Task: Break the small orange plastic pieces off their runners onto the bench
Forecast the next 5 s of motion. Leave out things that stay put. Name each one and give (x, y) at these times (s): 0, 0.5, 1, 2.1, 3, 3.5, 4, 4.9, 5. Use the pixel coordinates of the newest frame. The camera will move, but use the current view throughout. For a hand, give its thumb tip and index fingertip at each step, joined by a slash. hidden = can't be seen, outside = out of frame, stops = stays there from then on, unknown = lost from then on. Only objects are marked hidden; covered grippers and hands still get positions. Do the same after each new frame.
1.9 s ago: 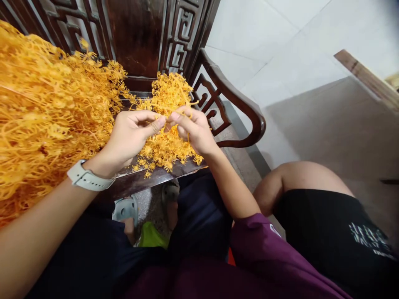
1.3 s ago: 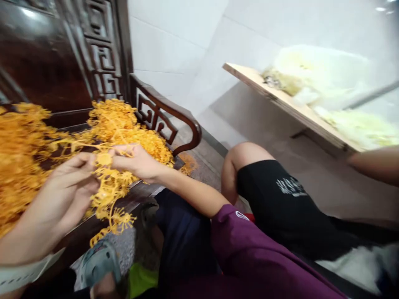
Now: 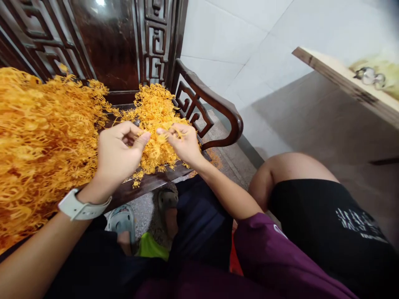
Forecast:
orange plastic runner: (159, 137) (172, 121) (161, 123) (155, 133) (158, 141) (160, 150) (163, 141) (167, 128) (167, 124)
left hand: (147, 135)/(143, 141) (141, 130)/(144, 133) (150, 135)/(150, 123) (149, 135)/(147, 133) (156, 139)/(150, 134) (154, 135)/(144, 133) (147, 126)/(143, 125) (158, 129)/(156, 127) (155, 129)/(152, 129)
right hand: (157, 128)/(173, 140) (166, 115)/(174, 125) (151, 126)/(160, 136) (149, 140)/(154, 141) (150, 134)/(159, 140) (156, 146)/(149, 145) unknown

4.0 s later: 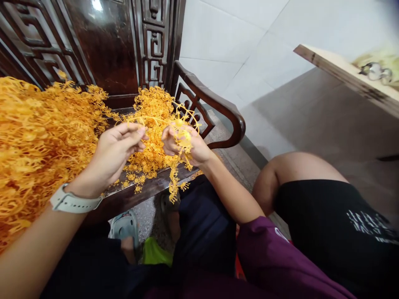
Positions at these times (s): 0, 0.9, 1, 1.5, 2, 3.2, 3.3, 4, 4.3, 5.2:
orange plastic runner: (164, 149) (168, 135) (167, 130) (163, 140) (168, 153) (179, 126) (176, 126) (168, 132) (165, 137) (175, 128)
left hand: (147, 133)/(143, 132) (159, 136)/(156, 133) (155, 136)/(153, 135) (149, 139)/(146, 143) (166, 165)/(152, 163) (152, 132)/(156, 138) (155, 133)/(158, 140) (153, 134)/(141, 136) (156, 143)/(146, 141) unknown

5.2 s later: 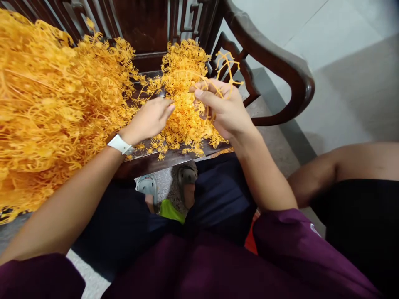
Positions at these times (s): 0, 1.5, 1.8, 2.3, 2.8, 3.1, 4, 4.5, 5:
orange plastic runner: (212, 86) (212, 87) (210, 84) (207, 98) (210, 87) (214, 81) (224, 78) (204, 94) (207, 92)
right hand: (193, 86)/(194, 91) (199, 92)/(203, 94) (194, 86)/(198, 92) (185, 104)/(201, 99) (193, 89)/(204, 89) (198, 80)/(204, 85) (208, 72)/(215, 76) (198, 99)/(201, 97) (194, 101)/(206, 97)

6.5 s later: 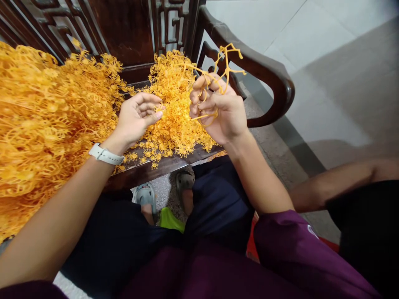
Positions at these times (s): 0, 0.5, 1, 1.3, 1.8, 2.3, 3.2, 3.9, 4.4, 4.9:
orange plastic runner: (209, 79) (210, 79) (213, 81) (238, 78) (193, 82) (180, 74) (204, 128) (193, 98) (187, 89) (170, 85)
left hand: (163, 118)/(158, 103) (163, 117)/(157, 105) (196, 125)/(191, 120) (187, 98)/(184, 105) (165, 65)/(161, 75) (178, 64)/(171, 78) (201, 90)/(184, 96) unknown
right hand: (196, 96)/(197, 87) (194, 97)/(196, 88) (214, 75)/(205, 70) (287, 26)/(254, 22) (231, 47)/(201, 70) (182, 108)/(182, 71) (199, 91)/(202, 111) (202, 79)/(205, 84) (193, 89)/(196, 95) (194, 90)/(186, 75)

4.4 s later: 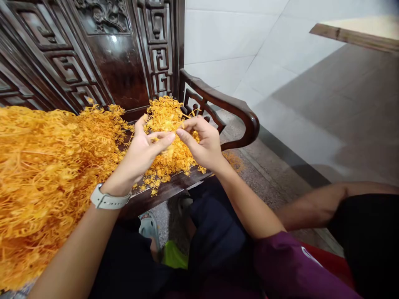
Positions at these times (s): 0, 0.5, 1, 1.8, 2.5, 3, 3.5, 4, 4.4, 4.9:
orange plastic runner: (175, 130) (161, 133) (175, 148) (165, 216) (171, 143) (174, 163) (182, 182) (177, 161) (181, 155) (172, 167)
left hand: (173, 132)/(151, 112) (166, 130)/(156, 117) (179, 138)/(172, 138) (162, 164)/(154, 176) (172, 137)/(175, 133) (167, 137)/(162, 135) (142, 116)/(141, 120) (150, 119)/(159, 122) (166, 129)/(166, 135) (175, 143)/(156, 148)
right hand: (178, 132)/(182, 135) (177, 135)/(172, 124) (180, 127)/(178, 129) (220, 131)/(213, 137) (168, 152)/(169, 139) (163, 153)/(169, 153) (178, 159)/(180, 165) (175, 133)/(176, 136) (177, 131)/(179, 137) (178, 146)/(177, 150)

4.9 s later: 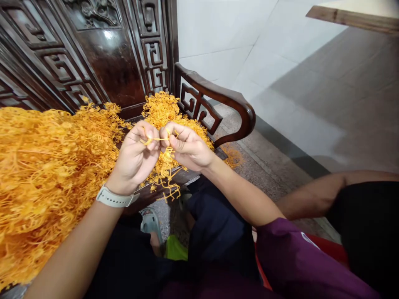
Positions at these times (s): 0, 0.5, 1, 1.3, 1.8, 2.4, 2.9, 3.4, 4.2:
orange plastic runner: (165, 159) (176, 163) (174, 155) (169, 146) (169, 168) (179, 167) (179, 154) (180, 148) (170, 142)
left hand: (165, 135)/(148, 142) (138, 109)/(136, 120) (150, 128)/(150, 128) (174, 143)/(168, 132) (164, 140)/(160, 144) (157, 126)/(150, 137) (154, 129)/(153, 129) (158, 132)/(160, 135) (169, 133)/(162, 139)
right hand: (168, 138)/(169, 143) (177, 124)/(175, 127) (167, 131)/(171, 128) (165, 138)/(172, 132) (173, 143)/(169, 144) (187, 135)/(189, 137) (175, 125)/(177, 123) (174, 123)/(178, 121) (165, 131)/(173, 138)

